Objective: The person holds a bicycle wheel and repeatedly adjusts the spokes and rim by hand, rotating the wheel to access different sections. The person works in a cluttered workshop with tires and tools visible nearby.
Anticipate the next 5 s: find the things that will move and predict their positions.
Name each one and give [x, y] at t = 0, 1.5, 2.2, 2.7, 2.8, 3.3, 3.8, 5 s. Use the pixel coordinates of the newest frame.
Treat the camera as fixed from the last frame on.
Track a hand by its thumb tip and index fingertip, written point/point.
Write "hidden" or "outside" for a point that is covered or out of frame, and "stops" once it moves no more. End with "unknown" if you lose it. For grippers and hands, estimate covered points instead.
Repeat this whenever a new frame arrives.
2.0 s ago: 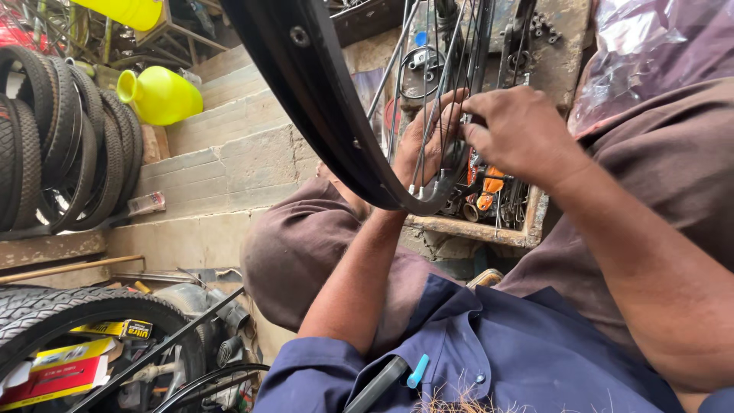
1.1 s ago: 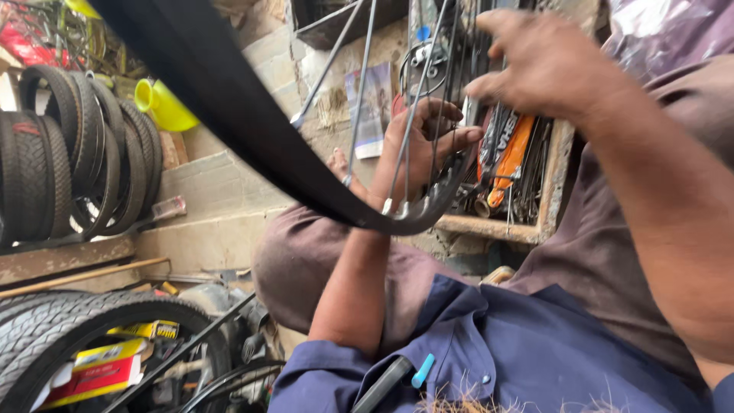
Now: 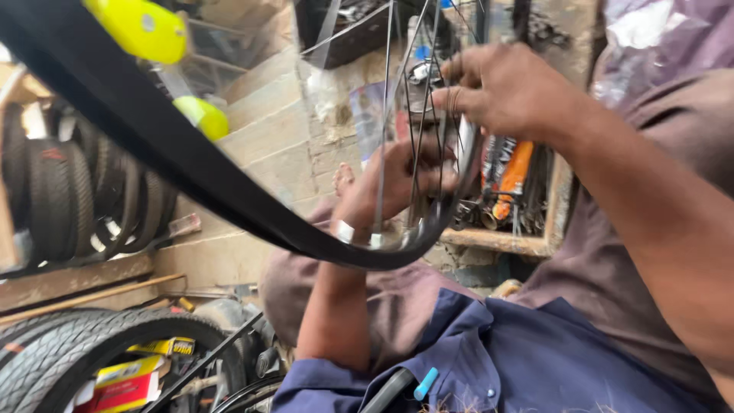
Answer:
black spoked bicycle wheel: [310, 120] [314, 133] [315, 134] [316, 134] [316, 133] [338, 132] [347, 139] [330, 137]
round metal spoke key: [442, 169] [441, 195] [442, 172] [460, 137] [457, 140] [455, 148] [434, 195] [446, 172]
left hand: [465, 177]/[459, 163] [446, 170]/[475, 154] [432, 176]/[439, 148] [452, 140]/[457, 126] [451, 147]/[452, 129] [487, 149]/[459, 143] [440, 195]/[473, 152] [451, 174]/[461, 151]
right hand: [442, 96]/[446, 74] [437, 87]/[460, 65] [450, 91]/[465, 50] [437, 85]/[450, 66] [456, 48]/[467, 58] [463, 31]/[475, 52] [454, 45]/[458, 59] [440, 68]/[448, 55]

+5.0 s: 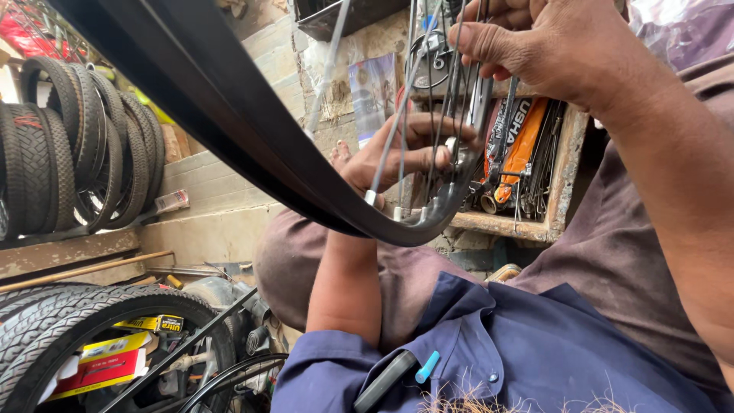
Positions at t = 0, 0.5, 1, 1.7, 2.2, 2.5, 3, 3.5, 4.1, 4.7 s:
black spoked bicycle wheel: [327, 109] [341, 106] [331, 112] [331, 107] [332, 112] [343, 108] [347, 104] [350, 82] [362, 91] [334, 100]
round metal spoke key: [452, 153] [442, 182] [452, 162] [464, 119] [463, 129] [468, 122] [467, 136] [472, 128] [453, 152] [430, 181]
left hand: [457, 154]/[468, 131] [414, 165]/[461, 148] [446, 158]/[464, 157] [437, 98]/[464, 89] [471, 139]/[475, 118] [487, 126]/[472, 125] [462, 135]/[479, 104] [470, 130]/[482, 120] [465, 97]/[476, 98] [404, 175]/[447, 161]
right hand: [453, 35]/[461, 21] [456, 23]/[467, 39] [456, 33]/[472, 38] [450, 32]/[469, 35] [460, 32]/[476, 52] [455, 31]/[470, 43] [460, 29]/[470, 44] [478, 8]/[466, 31] [455, 22]/[460, 30] [463, 7]/[466, 18]

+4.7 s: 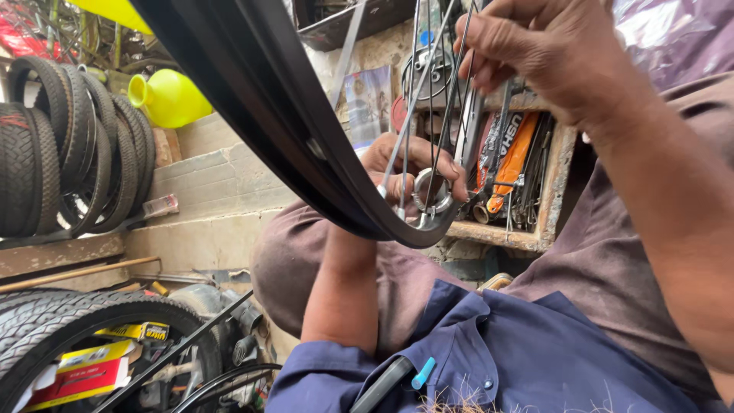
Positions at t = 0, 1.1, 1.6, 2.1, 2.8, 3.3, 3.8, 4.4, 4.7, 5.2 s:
black spoked bicycle wheel: [338, 109] [341, 121] [347, 124] [351, 122] [343, 122] [348, 126] [361, 124] [347, 116] [350, 129] [344, 123]
round metal spoke key: [431, 190] [453, 158] [449, 163] [444, 145] [449, 164] [453, 153] [456, 149] [453, 149] [453, 144] [454, 135]
left hand: [406, 185]/[448, 172] [445, 159]/[467, 135] [479, 159]/[466, 149] [443, 138]/[457, 122] [450, 162]/[468, 149] [453, 152]/[463, 134] [487, 156]/[477, 132] [469, 159]/[476, 109] [425, 117]/[430, 90] [455, 137]/[457, 117]
right hand: [467, 25]/[469, 35] [464, 27]/[464, 42] [464, 31]/[459, 44] [473, 29]/[473, 44] [480, 46]/[476, 44] unknown

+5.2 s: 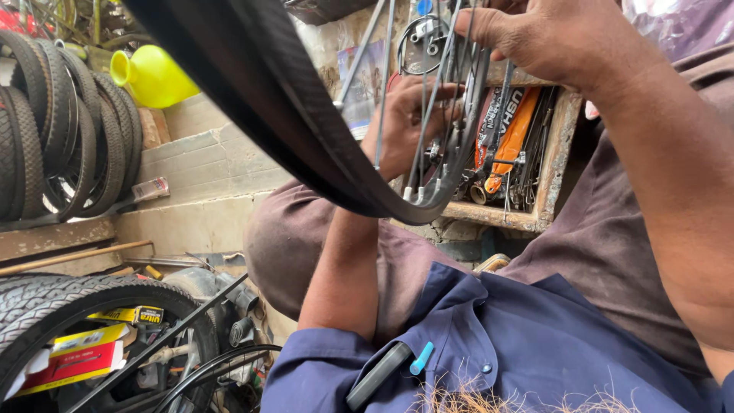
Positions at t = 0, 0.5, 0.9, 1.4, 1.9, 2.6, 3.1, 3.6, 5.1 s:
black spoked bicycle wheel: [338, 98] [387, 86] [368, 86] [343, 85] [351, 78] [333, 91] [343, 92] [421, 62] [398, 78]
round metal spoke key: [454, 111] [452, 119] [451, 126] [449, 136] [453, 118] [449, 111] [453, 126] hidden hidden
left hand: [455, 113]/[457, 92] [486, 111]/[467, 92] [446, 91]/[441, 66] [430, 157]/[461, 124] [475, 130]/[451, 109] [447, 130]/[468, 85] [463, 131]/[467, 115] [417, 148]/[466, 118] [284, 51]/[318, 64]
right hand: [456, 21]/[478, 24] [463, 18]/outside [454, 26]/[461, 1] outside outside [453, 11]/[466, 2] [454, 11]/[464, 7] [460, 10]/[466, 16] [487, 49]/[481, 27]

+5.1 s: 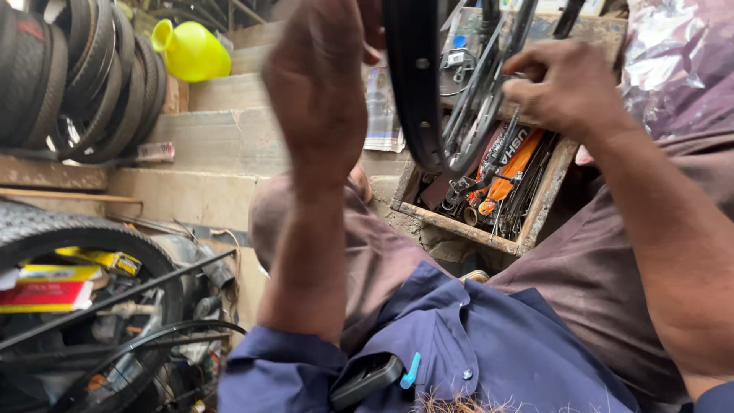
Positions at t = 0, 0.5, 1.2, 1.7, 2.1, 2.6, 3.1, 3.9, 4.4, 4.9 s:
black spoked bicycle wheel: [447, 75] [467, 76] [481, 86] [471, 91] [471, 93] [478, 97] [450, 95] [483, 95] [447, 53] [423, 57]
left hand: [369, 29]/[387, 51] [434, 181]/[434, 154] [441, 161]/[444, 137] [449, 174]/[452, 159] [445, 170]/[449, 154] [454, 166]/[455, 146] [427, 146]/[420, 133] [464, 125]/[467, 118] [470, 97]/[471, 95] [474, 97]/[461, 70]
right hand: [515, 89]/[514, 71] [538, 128]/[542, 118] [504, 128]/[525, 121] [499, 128]/[528, 121] [498, 128]/[528, 119] [499, 128]/[527, 119] [526, 125]/[527, 105] [484, 129]/[489, 132] [486, 118]/[486, 99] [503, 92]/[507, 72]

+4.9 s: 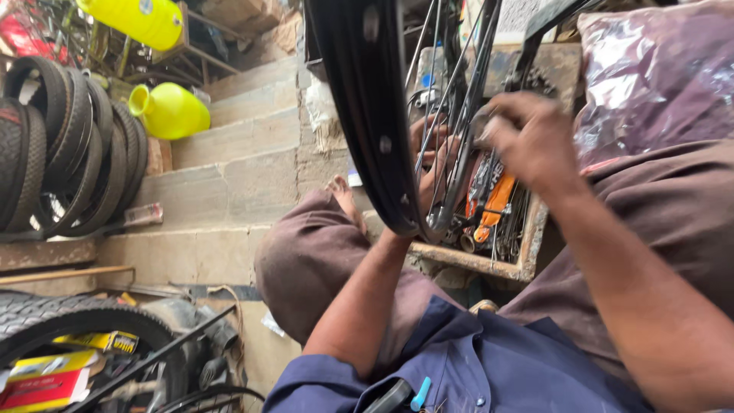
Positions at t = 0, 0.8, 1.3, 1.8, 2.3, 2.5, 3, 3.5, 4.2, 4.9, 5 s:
black spoked bicycle wheel: [401, 109] [491, 95] [517, 90] [557, 25] [510, 86] [516, 83] [552, 65] [558, 67] [557, 71] [536, 80] [538, 87]
round metal spoke key: hidden hidden hidden hidden hidden hidden hidden hidden hidden [472, 177] [450, 185]
left hand: [457, 141]/[440, 116] [453, 135]/[464, 126] [459, 159]/[466, 140] [472, 143]/[461, 134] [456, 131]/[458, 110] [457, 132]/[461, 111] [462, 119]/[480, 118] [464, 120]/[476, 110] [470, 149]/[470, 133] [460, 175]/[494, 145] [426, 178]/[480, 152]
right hand: [484, 132]/[484, 113] [474, 153]/[475, 141] [493, 152]/[494, 136] [497, 166]/[486, 146] [487, 125]/[488, 123] [483, 134]/[483, 121] [480, 144]/[484, 118] [477, 141]/[488, 120] [489, 144]/[491, 129] [511, 130]/[517, 116] [510, 131]/[516, 121]

